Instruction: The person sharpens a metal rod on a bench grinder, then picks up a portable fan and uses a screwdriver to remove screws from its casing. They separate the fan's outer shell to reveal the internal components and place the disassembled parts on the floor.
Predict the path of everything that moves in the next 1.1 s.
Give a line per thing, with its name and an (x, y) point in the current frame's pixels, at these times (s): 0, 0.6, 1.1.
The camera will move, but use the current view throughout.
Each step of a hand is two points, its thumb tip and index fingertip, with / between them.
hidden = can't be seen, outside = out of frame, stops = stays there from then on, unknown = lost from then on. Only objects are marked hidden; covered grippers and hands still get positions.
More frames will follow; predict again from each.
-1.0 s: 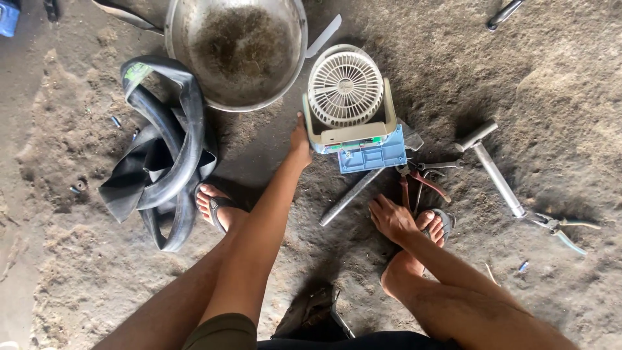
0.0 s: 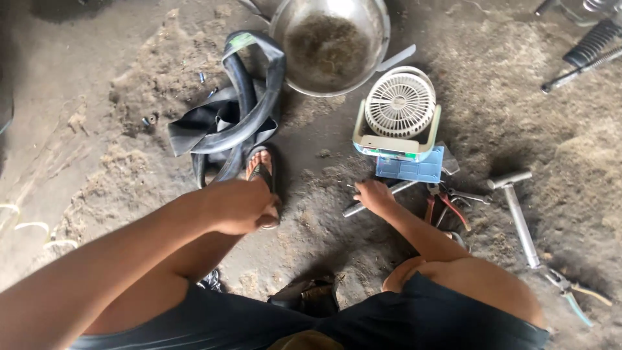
left hand: (280, 223)/(265, 220) (282, 164)/(282, 154) (264, 178)/(264, 168)

